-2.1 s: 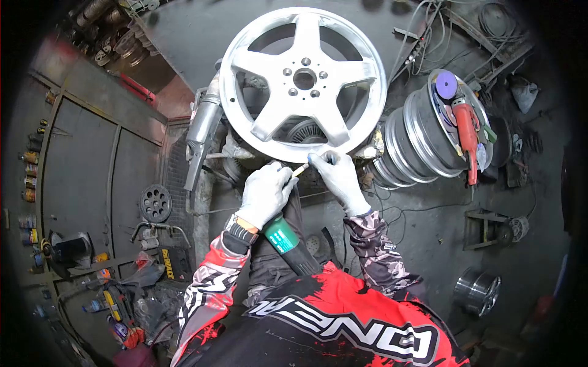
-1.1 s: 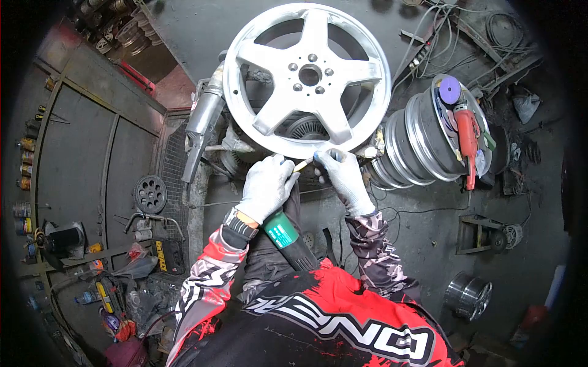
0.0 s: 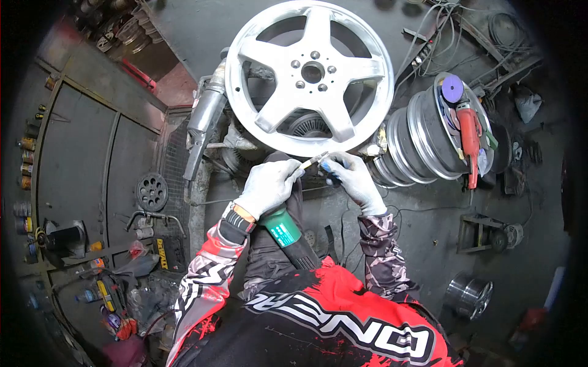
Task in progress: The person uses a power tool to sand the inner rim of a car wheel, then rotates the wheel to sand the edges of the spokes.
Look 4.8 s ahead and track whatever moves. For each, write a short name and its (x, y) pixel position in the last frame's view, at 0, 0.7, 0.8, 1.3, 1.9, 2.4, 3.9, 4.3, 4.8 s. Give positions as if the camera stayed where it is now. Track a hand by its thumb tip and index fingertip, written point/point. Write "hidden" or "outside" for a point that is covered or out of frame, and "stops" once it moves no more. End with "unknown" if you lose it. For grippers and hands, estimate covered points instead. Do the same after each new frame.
green angle grinder with sanding tip: (277, 221) (280, 223) (279, 223) (281, 222) (280, 222) (278, 222) (300, 240) (415, 264) (416, 257)
left hand: (302, 170)/(296, 167) (304, 169)/(301, 167) (306, 170)/(302, 168) (306, 172)/(300, 165) (305, 170)/(303, 164) (299, 167)/(297, 166) (289, 157)/(294, 143) (372, 306)/(390, 259) (375, 272)/(384, 245)
right hand: (325, 159)/(319, 160) (327, 159)/(321, 162) (329, 163)/(323, 165) (327, 158)/(321, 158) (328, 152)/(323, 155) (332, 180)/(341, 165) (301, 265)/(308, 228) (395, 308)/(405, 252) (428, 256)/(432, 238)

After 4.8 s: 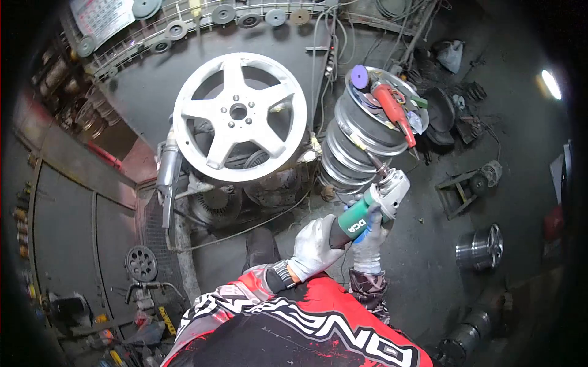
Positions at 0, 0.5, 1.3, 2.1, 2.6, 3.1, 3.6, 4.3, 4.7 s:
green angle grinder with sanding tip: (366, 212) (306, 196) (316, 198) (317, 181) (315, 183) (318, 181) (320, 174) (320, 167) (319, 161)
left hand: (339, 244)/(334, 216) (289, 229)/(284, 199) (286, 170)/(305, 177) (301, 163)/(317, 171) (304, 171)/(313, 170) (306, 169)/(314, 167) (308, 164)/(315, 162) (305, 155)/(313, 155) (303, 147)/(311, 147)
right hand: (369, 202)/(371, 190) (302, 198)/(298, 177) (299, 215)/(316, 188) (306, 197)/(313, 170) (305, 201)/(312, 175) (309, 202)/(313, 176) (314, 197)/(312, 174) (315, 193)/(314, 170) (316, 189)/(313, 166)

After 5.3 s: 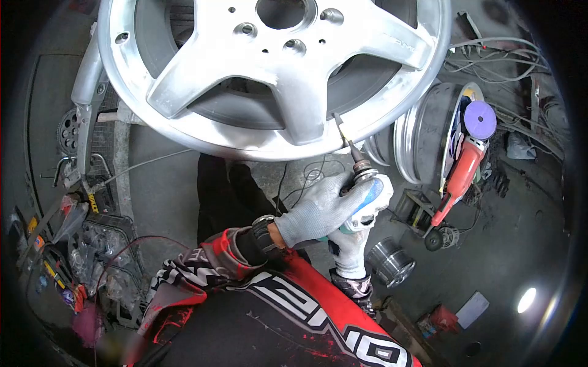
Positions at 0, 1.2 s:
green angle grinder with sanding tip: (360, 207) (337, 248)
left hand: (364, 189)/(366, 183) (296, 195)/(308, 164)
right hand: (318, 222)/(342, 192) (374, 254)/(357, 215)

